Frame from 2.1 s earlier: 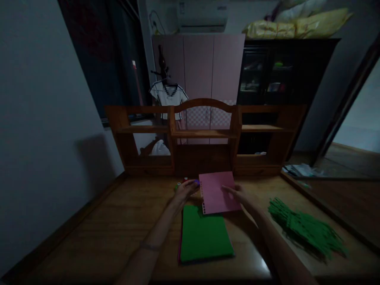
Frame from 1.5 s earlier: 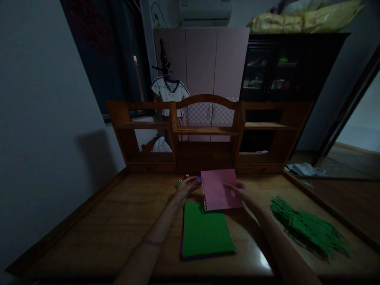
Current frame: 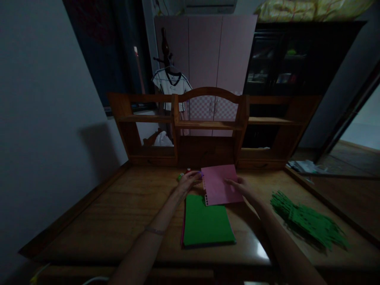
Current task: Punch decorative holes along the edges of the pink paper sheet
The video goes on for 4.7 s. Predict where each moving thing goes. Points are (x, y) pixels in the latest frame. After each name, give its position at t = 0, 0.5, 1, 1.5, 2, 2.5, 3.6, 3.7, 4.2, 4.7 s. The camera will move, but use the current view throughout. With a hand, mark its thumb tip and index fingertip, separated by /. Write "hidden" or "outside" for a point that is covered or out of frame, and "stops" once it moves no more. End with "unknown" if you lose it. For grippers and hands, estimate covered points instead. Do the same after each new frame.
pink paper sheet: (221, 184) (221, 187) (220, 188) (221, 188) (221, 189) (221, 189) (220, 188) (220, 188) (219, 193) (219, 193)

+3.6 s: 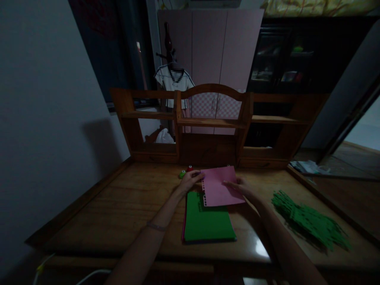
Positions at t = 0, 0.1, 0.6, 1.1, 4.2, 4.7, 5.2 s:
purple craft hole punch: (201, 175) (201, 175) (200, 176) (201, 176) (191, 172) (194, 173) (198, 171)
left hand: (204, 175)/(204, 173) (204, 175)/(204, 174) (206, 176)/(205, 175) (206, 176)/(205, 174) (190, 165)/(193, 175) (194, 166)/(196, 171) (203, 175)/(200, 168)

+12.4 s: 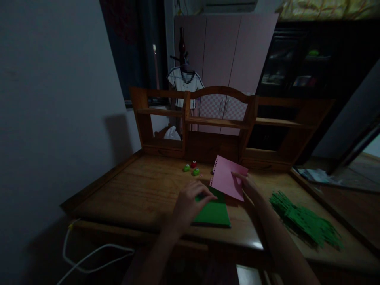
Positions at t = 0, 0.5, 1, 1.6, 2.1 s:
purple craft hole punch: hidden (200, 186) (204, 162) (204, 164) (205, 166)
left hand: (219, 208)/(220, 206) (205, 191)/(205, 186) (208, 162)/(207, 160) (204, 164)/(204, 160) (204, 164)/(205, 164)

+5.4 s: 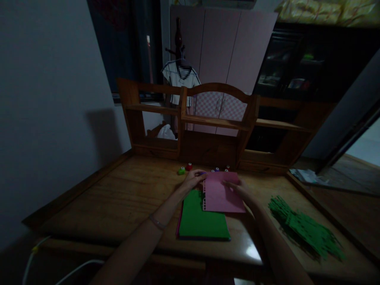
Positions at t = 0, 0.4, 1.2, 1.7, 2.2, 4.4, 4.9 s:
left hand: (208, 175)/(207, 173) (209, 175)/(207, 173) (203, 168)/(203, 167) (201, 167)/(202, 168) (195, 163)/(197, 171) (204, 169)/(203, 167) (209, 176)/(207, 176)

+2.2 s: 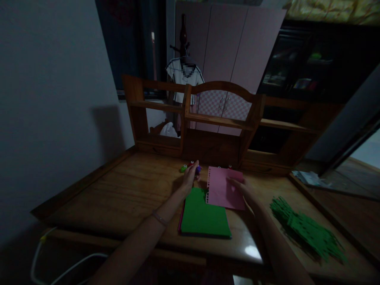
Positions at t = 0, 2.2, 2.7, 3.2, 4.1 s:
pink paper sheet: (226, 188) hidden hidden hidden (229, 180)
purple craft hole punch: (198, 169) (200, 168) (204, 173) (207, 179) (205, 178)
left hand: (198, 161)/(199, 169) (207, 167)/(206, 165) (212, 175)/(209, 174) (212, 182)/(211, 179) (207, 181)/(210, 179)

